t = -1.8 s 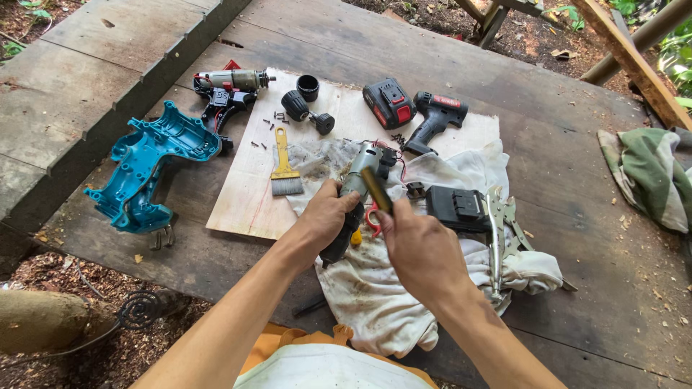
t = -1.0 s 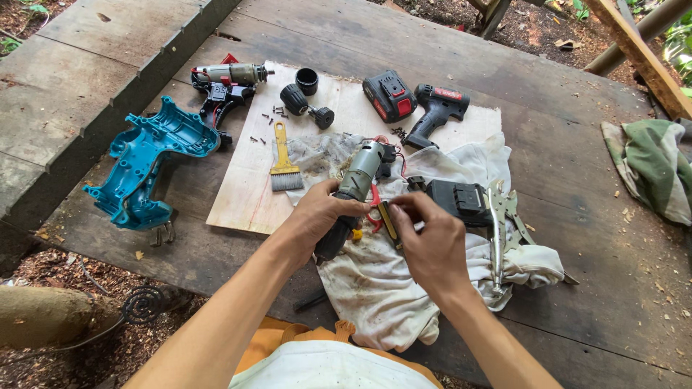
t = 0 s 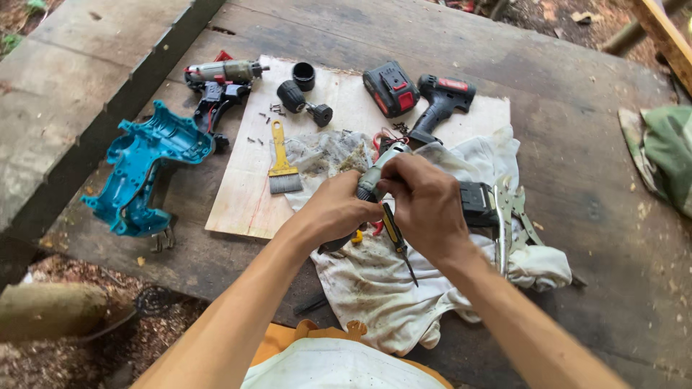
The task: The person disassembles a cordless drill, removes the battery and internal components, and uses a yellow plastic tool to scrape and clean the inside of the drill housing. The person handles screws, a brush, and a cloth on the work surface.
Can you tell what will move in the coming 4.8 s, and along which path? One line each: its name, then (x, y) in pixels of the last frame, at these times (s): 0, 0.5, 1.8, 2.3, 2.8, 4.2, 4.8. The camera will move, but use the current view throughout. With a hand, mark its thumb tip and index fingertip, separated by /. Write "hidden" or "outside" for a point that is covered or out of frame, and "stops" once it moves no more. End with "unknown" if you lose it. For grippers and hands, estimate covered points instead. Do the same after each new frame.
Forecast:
drill gearbox with black chuck: (350, 213) (357, 215) (412, 208) (408, 216) (402, 211) (379, 216) (376, 218)
silver drill motor with wired switch: (390, 158) (372, 146) (399, 150) (400, 148) (391, 140) (358, 152) (351, 152)
left hand: (380, 212)/(360, 197) (366, 187)/(376, 193) (360, 196)/(361, 204) (384, 180)/(394, 187) (394, 169)/(408, 168) (346, 163)/(376, 157) (345, 155)/(368, 153)
right hand: (390, 180)/(388, 175) (392, 187)/(365, 203) (381, 207)/(419, 203) (379, 216)/(425, 204) (376, 217)/(422, 197) (362, 230)/(389, 207) (350, 244)/(372, 255)

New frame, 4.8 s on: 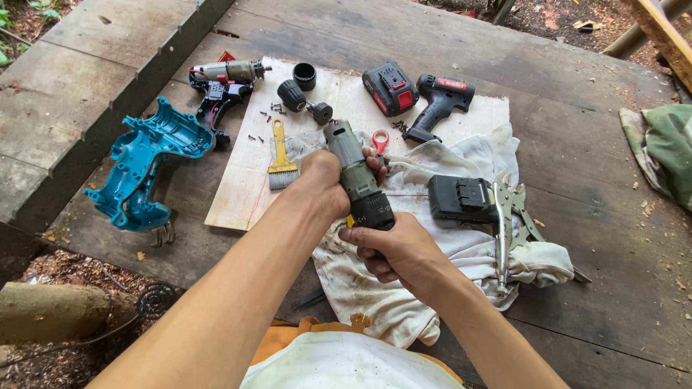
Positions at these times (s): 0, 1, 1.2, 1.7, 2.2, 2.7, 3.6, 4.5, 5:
drill gearbox with black chuck: (372, 209) (381, 205) (381, 208) (374, 202) (359, 219) (360, 235) (355, 237) (343, 227) (334, 219)
silver drill motor with wired switch: (345, 144) (354, 128) (355, 132) (352, 134) (355, 131) (380, 154) (370, 159) (374, 155) (366, 149)
left hand: (341, 149)/(362, 146) (362, 138)/(380, 133) (366, 141)/(381, 136) (344, 168)/(376, 165) (347, 165)/(377, 174) (357, 176)/(381, 191) (350, 172)/(373, 193) (355, 177)/(374, 191) (348, 167)/(372, 184)
right hand: (345, 232)/(368, 242) (353, 232)/(376, 243) (353, 235)/(375, 245) (353, 228)/(369, 232) (394, 176)/(380, 185) (371, 170)/(363, 181) (374, 175)/(361, 175) (394, 166)/(383, 175) (399, 204)/(401, 200)

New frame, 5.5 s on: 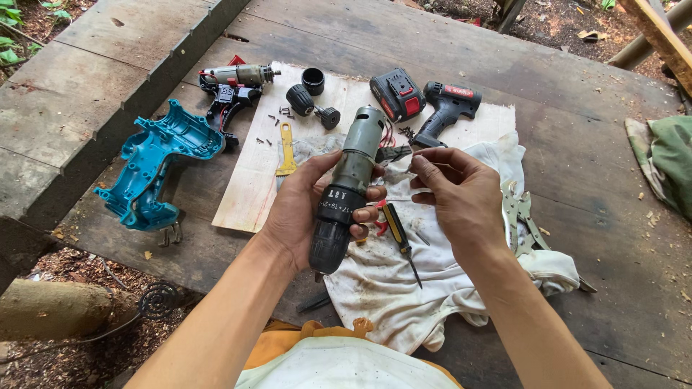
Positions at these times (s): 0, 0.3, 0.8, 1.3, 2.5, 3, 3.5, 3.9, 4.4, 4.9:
drill gearbox with black chuck: (338, 211) (345, 214) (353, 222) (350, 220) (352, 217) (361, 222) (365, 225) (365, 230) (356, 234) (309, 222)
silver drill motor with wired switch: (364, 131) (365, 130) (373, 138) (371, 136) (362, 136) (367, 144) (370, 148) (370, 158) (365, 166) (319, 155)
thin metal wire clip: (401, 162) (398, 164) (367, 168) (369, 169) (364, 171) (375, 185) (381, 193) (384, 199) (391, 211) hidden
left hand: (333, 150)/(379, 169) (326, 147)/(388, 163) (336, 158)/(385, 177) (331, 160)/(383, 183) (330, 163)/(377, 166) (329, 159)/(381, 174) (338, 163)/(379, 175) (357, 177)/(377, 193) (349, 182)/(372, 201) (319, 173)/(324, 188)
right hand: (417, 162)/(414, 157) (408, 162)/(405, 157) (395, 172)/(391, 166) (396, 172)/(390, 167) (379, 179)/(382, 174) (390, 187)/(388, 189) (397, 193)/(394, 197) (396, 197)/(395, 194) (384, 207)/(384, 206) (421, 209)/(423, 209)

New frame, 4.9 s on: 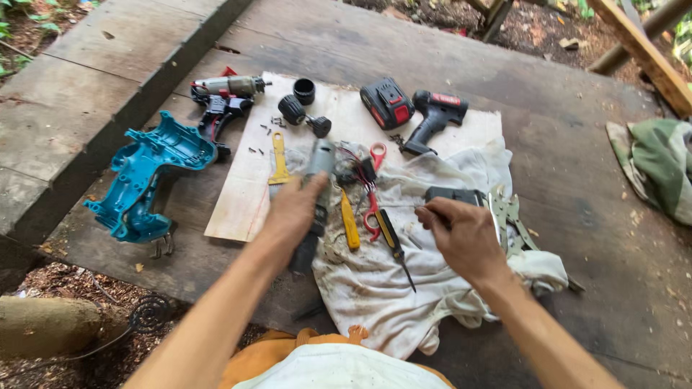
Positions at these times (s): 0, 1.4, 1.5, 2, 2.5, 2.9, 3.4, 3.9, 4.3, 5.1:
drill gearbox with black chuck: (310, 225) (326, 213) (327, 213) (324, 206) (332, 190) (342, 190) (343, 193) (345, 195) (345, 200) (350, 209)
silver drill motor with wired switch: (321, 159) (397, 214) (398, 214) (403, 197) (381, 191) stops
left hand: (321, 177)/(325, 192) (345, 226)/(348, 213) (345, 226)/(349, 216) (352, 219)/(349, 196) (357, 209)/(343, 189) (369, 211)/(352, 188) (369, 215)/(356, 183) (368, 214)/(352, 184) (353, 212)/(346, 193) (367, 223)/(357, 199)
right hand: (421, 214)/(422, 214) (377, 232)/(382, 214) (382, 231)/(385, 218) (385, 221)/(400, 205) (376, 210)/(378, 178) (375, 192)/(377, 164) (350, 219)/(351, 192) (348, 216)/(359, 198) (343, 218)/(352, 201) (364, 218)/(369, 211)

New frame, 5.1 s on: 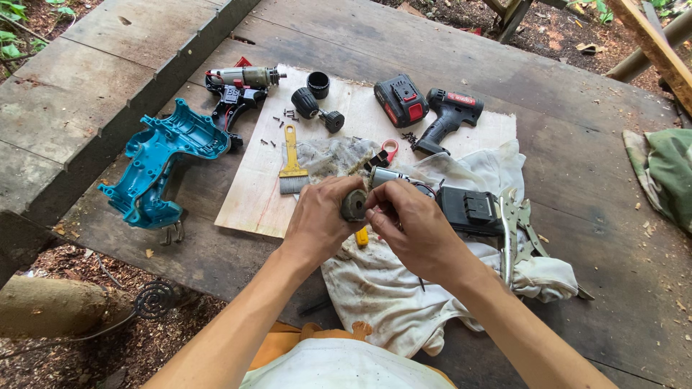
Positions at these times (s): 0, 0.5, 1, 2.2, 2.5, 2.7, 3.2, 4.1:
drill gearbox with black chuck: (354, 205) (354, 210) (355, 207) (338, 177) (330, 176) (331, 181) (330, 176) (329, 173)
yellow-handled tool: (361, 236) (361, 236) (361, 236) (354, 216) (357, 214) (392, 184) (359, 193) (355, 194)
left hand: (370, 219)/(361, 195) (363, 220)/(358, 204) (371, 218)/(359, 196) (367, 194)/(349, 170) (363, 194)/(343, 174) (361, 201)/(344, 178) (355, 193)/(346, 170) (354, 190)/(344, 167)
right hand: (368, 214)/(374, 207) (357, 225)/(364, 216) (382, 211)/(387, 204) (361, 225)/(379, 227) (356, 228)/(381, 220) (407, 195)/(412, 197) (375, 207)/(384, 209) (368, 206)/(371, 198)

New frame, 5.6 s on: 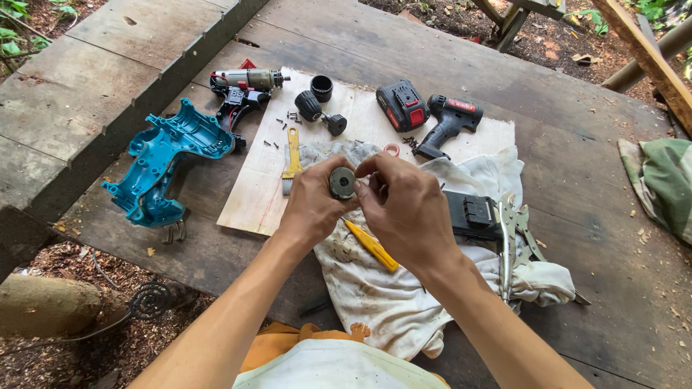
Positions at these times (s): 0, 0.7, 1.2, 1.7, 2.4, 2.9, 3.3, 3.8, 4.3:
drill gearbox with black chuck: (343, 183) (346, 189) (351, 196) (351, 193) (351, 194) (350, 202) (349, 197) (346, 197) (347, 204)
left hand: (368, 196)/(355, 177) (368, 200)/(360, 175) (363, 207)/(362, 184) (370, 217)/(364, 186) (373, 218)/(368, 187) (368, 235)/(372, 195) (364, 214)/(359, 180) (366, 217)/(359, 190) (369, 228)/(364, 197)
right hand: (358, 184)/(364, 176) (351, 188)/(356, 175) (356, 203)/(358, 201) (356, 198)/(354, 193) (362, 198)/(354, 194) (361, 205)/(356, 201) (348, 198)/(356, 198) (355, 203)/(354, 198) (355, 208)/(357, 200)

